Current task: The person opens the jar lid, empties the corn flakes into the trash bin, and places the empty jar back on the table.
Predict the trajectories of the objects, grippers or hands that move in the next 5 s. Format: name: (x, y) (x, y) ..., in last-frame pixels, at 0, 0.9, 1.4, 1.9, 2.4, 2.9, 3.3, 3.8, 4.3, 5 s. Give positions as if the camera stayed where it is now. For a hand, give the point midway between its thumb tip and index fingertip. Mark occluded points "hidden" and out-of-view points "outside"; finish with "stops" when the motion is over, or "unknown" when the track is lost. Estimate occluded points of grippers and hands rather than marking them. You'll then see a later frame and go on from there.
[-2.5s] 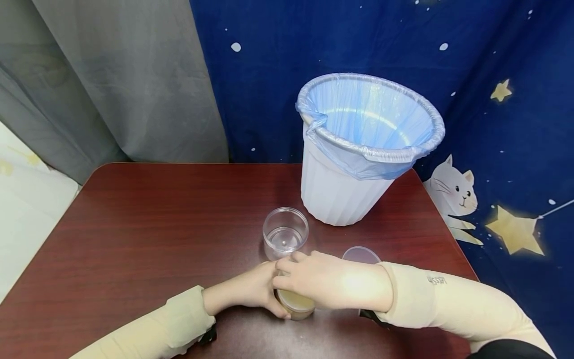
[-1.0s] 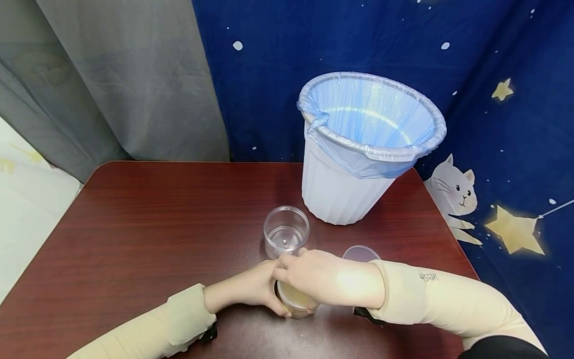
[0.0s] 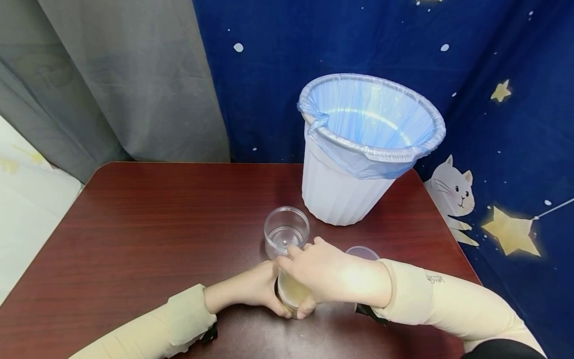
small translucent screw lid: (300, 286) (300, 287) (300, 290) (300, 290) (300, 290) (299, 290) (300, 287) (301, 284) (311, 277) (331, 266)
right hand: (285, 292) (293, 295) (291, 292) (295, 294) (294, 294) (291, 292) (295, 291) (298, 286) (303, 278) (324, 267)

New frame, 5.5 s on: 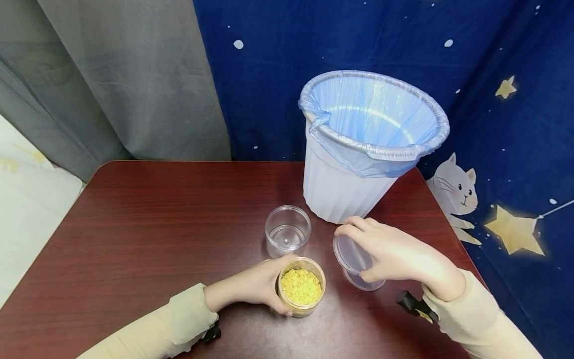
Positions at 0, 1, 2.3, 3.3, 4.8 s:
small translucent screw lid: (353, 253) (390, 243) (405, 260) stops
right hand: (345, 255) (380, 243) (394, 263) (391, 257) (435, 161)

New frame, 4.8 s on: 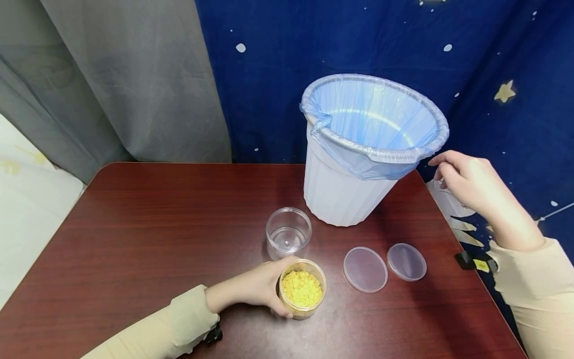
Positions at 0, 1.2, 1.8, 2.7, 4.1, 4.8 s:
clear plastic jar of corn flakes: (301, 289) (304, 291) (305, 285) (290, 256) (269, 156) (272, 122)
left hand: (296, 293) (297, 293) (299, 287) (287, 259) (262, 157) (265, 117)
right hand: (435, 163) (433, 146) stops

